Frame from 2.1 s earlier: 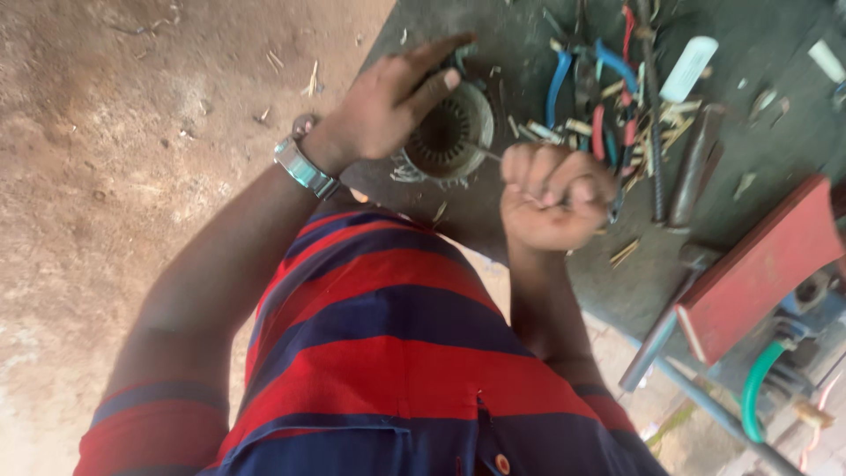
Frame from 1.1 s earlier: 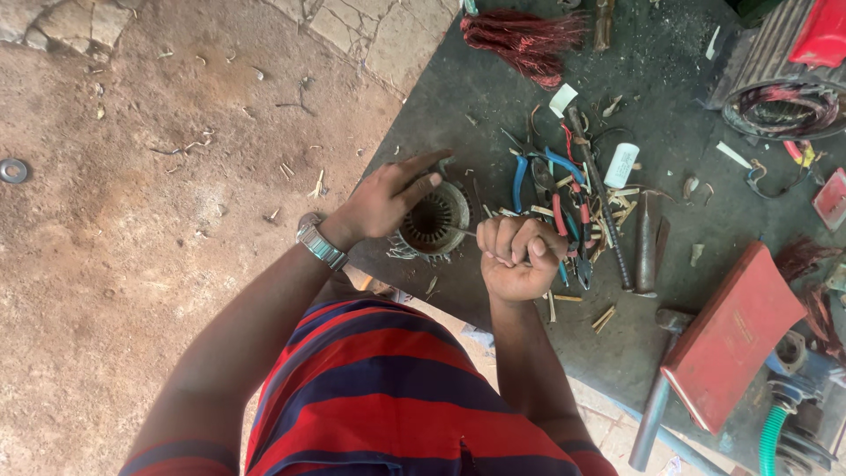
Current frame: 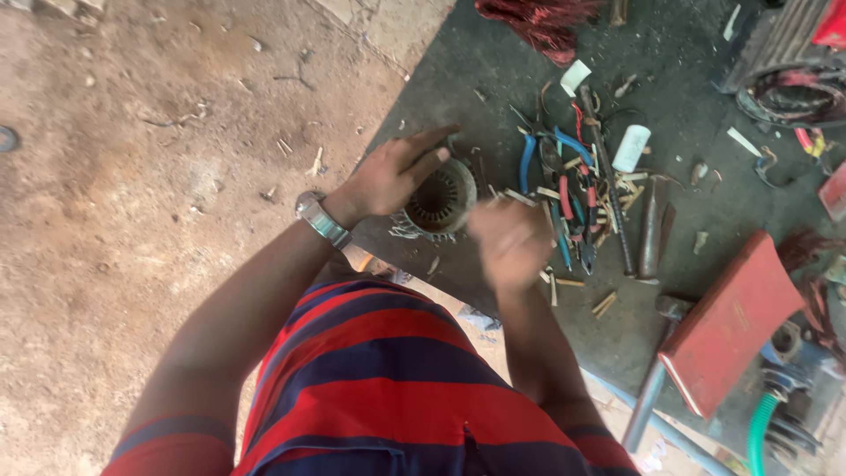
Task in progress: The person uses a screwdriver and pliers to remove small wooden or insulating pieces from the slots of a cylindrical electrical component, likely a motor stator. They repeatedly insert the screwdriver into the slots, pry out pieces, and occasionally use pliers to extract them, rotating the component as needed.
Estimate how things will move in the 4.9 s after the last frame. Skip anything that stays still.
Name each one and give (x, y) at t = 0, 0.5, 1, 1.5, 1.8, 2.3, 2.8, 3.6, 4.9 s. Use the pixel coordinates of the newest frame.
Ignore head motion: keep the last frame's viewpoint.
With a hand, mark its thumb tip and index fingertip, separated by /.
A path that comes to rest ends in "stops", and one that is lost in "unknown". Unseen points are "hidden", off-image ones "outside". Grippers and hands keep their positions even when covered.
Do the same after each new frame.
cylindrical metal motor stator: (438, 196) (439, 196) (447, 207) (445, 203) (446, 203) (447, 203) (447, 203) (440, 151) (415, 168)
green-handled screwdriver: hidden hidden hidden (495, 222) hidden hidden hidden (588, 265) (461, 227)
left hand: (443, 152)/(456, 124) (444, 152)/(458, 124) (454, 164)/(470, 141) (452, 244)/(408, 147) (460, 260)/(418, 166) (460, 249)/(420, 166) (452, 245)/(426, 162) (434, 209)/(441, 123) (408, 203)/(396, 143)
right hand: (517, 227)/(511, 245) (536, 190)/(522, 218) (501, 217)/(506, 239) (553, 222)/(537, 241) (542, 218)/(528, 239) (470, 249)/(476, 264) (494, 223)/(500, 243) (657, 255)/(633, 259) (468, 239)/(463, 221)

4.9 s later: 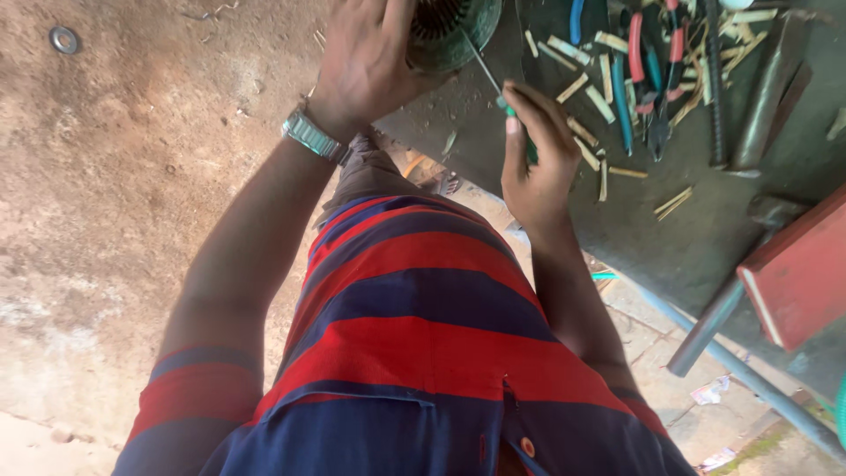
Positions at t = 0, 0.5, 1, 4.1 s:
green-handled screwdriver: (504, 100) (496, 90) (514, 78) (500, 99)
right hand: (512, 116)/(506, 91) (497, 99)/(498, 75) (502, 76)/(504, 66) (493, 103)/(495, 76)

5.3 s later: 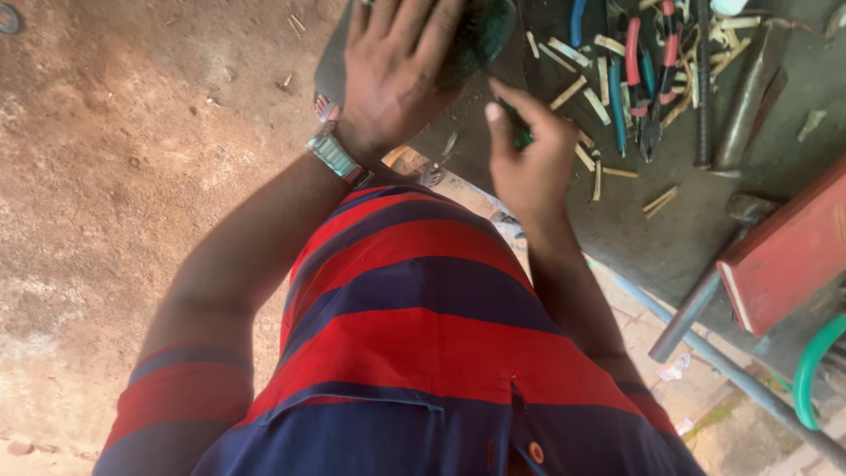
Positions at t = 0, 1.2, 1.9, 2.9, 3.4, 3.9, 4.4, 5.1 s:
cylindrical metal motor stator: (469, 33) (447, 32) outside (474, 59) (486, 71) (486, 93) (489, 98) (452, 81)
green-handled screwdriver: (500, 100) (507, 83) (490, 66) (607, 91) (595, 84) (587, 93) (564, 117) (465, 125)
left hand: (453, 83)/outside (427, 78)/outside (426, 41)/outside (469, 138)/outside (484, 151)/outside (480, 174)/(462, 3) (493, 171)/(465, 20) (452, 148)/(444, 9)
right hand: (493, 104)/(495, 79) (502, 94)/(496, 69) (486, 73)/(487, 41) (648, 87)/(742, 56) (627, 82)/(692, 64) (672, 83)/(656, 53) (581, 105)/(579, 81) (467, 159)/(472, 120)

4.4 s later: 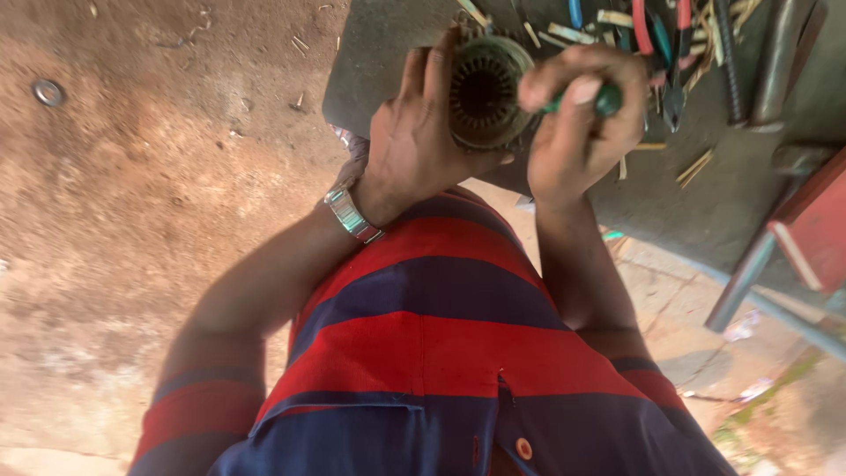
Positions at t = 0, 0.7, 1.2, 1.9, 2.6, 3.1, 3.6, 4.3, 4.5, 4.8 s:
cylindrical metal motor stator: (485, 90) (444, 81) (457, 80) (458, 79) (451, 86) (457, 93) stops
green-handled screwdriver: (562, 100) (463, 123) (475, 121) (464, 117) (504, 91) (481, 131) (477, 135) (478, 129) (479, 127) (496, 125)
left hand: (502, 161)/(446, 17) (456, 146)/(421, 13) (463, 139)/(431, 4) (457, 126)/(430, 9) (444, 137)/(438, 11) (454, 147)/(442, 20) (456, 150)/(443, 20) (464, 155)/(445, 28) (462, 155)/(443, 25) (450, 151)/(441, 22)
right hand: (577, 85)/(572, 60) (471, 156)/(470, 116) (474, 147)/(476, 111) (458, 145)/(466, 120) (493, 106)/(505, 91) (487, 147)/(488, 135) (475, 150)/(478, 140) (475, 149)/(481, 141) (478, 141)/(483, 137) (501, 125)/(499, 124)

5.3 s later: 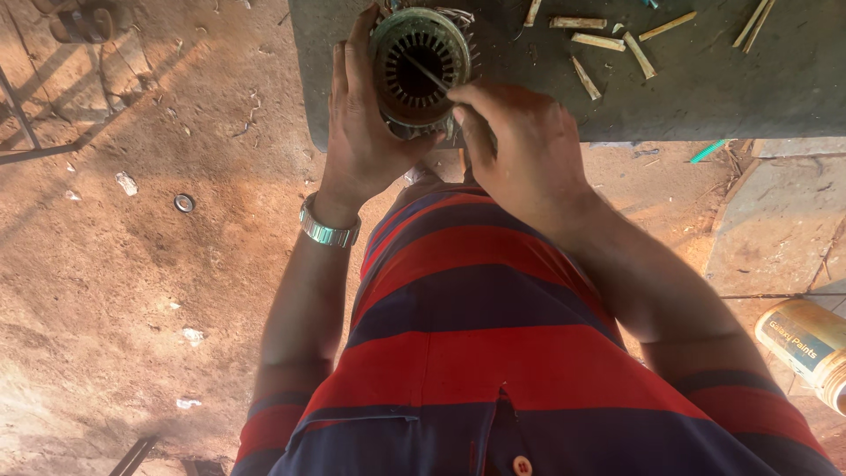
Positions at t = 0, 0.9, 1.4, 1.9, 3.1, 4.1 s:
green-handled screwdriver: (452, 97) (445, 93) (462, 78) (444, 98) (451, 83) (442, 88)
right hand: (461, 111)/(454, 96) (452, 111)/(449, 97) (463, 83)/(465, 77) (450, 120)/(447, 95) (442, 116)/(440, 84) (450, 123)/(451, 97)

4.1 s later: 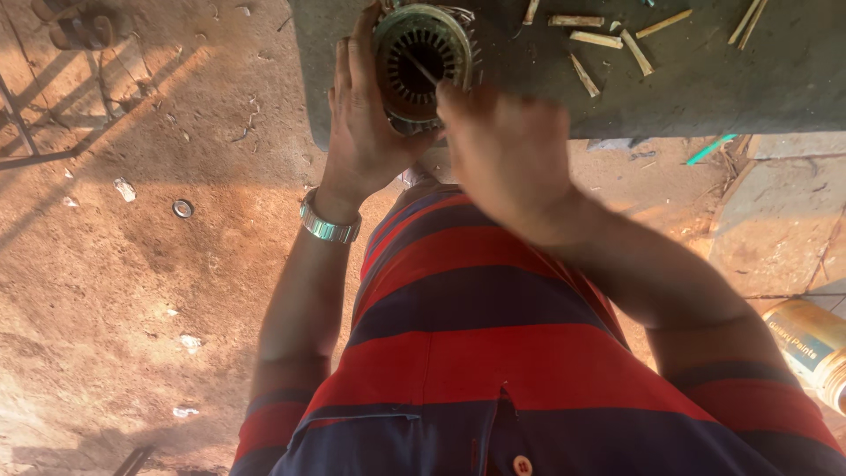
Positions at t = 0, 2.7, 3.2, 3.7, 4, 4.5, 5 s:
cylindrical metal motor stator: (422, 65) (440, 55) stops
green-handled screwdriver: (442, 90) (411, 9) outside (385, 3) (382, 2) stops
left hand: (448, 119)/(366, 11) (424, 16)/(412, 2) (421, 11)/outside (413, 8)/outside (405, 11)/outside (400, 5)/outside (396, 6)/outside
right hand: (449, 124)/(450, 99) outside unknown

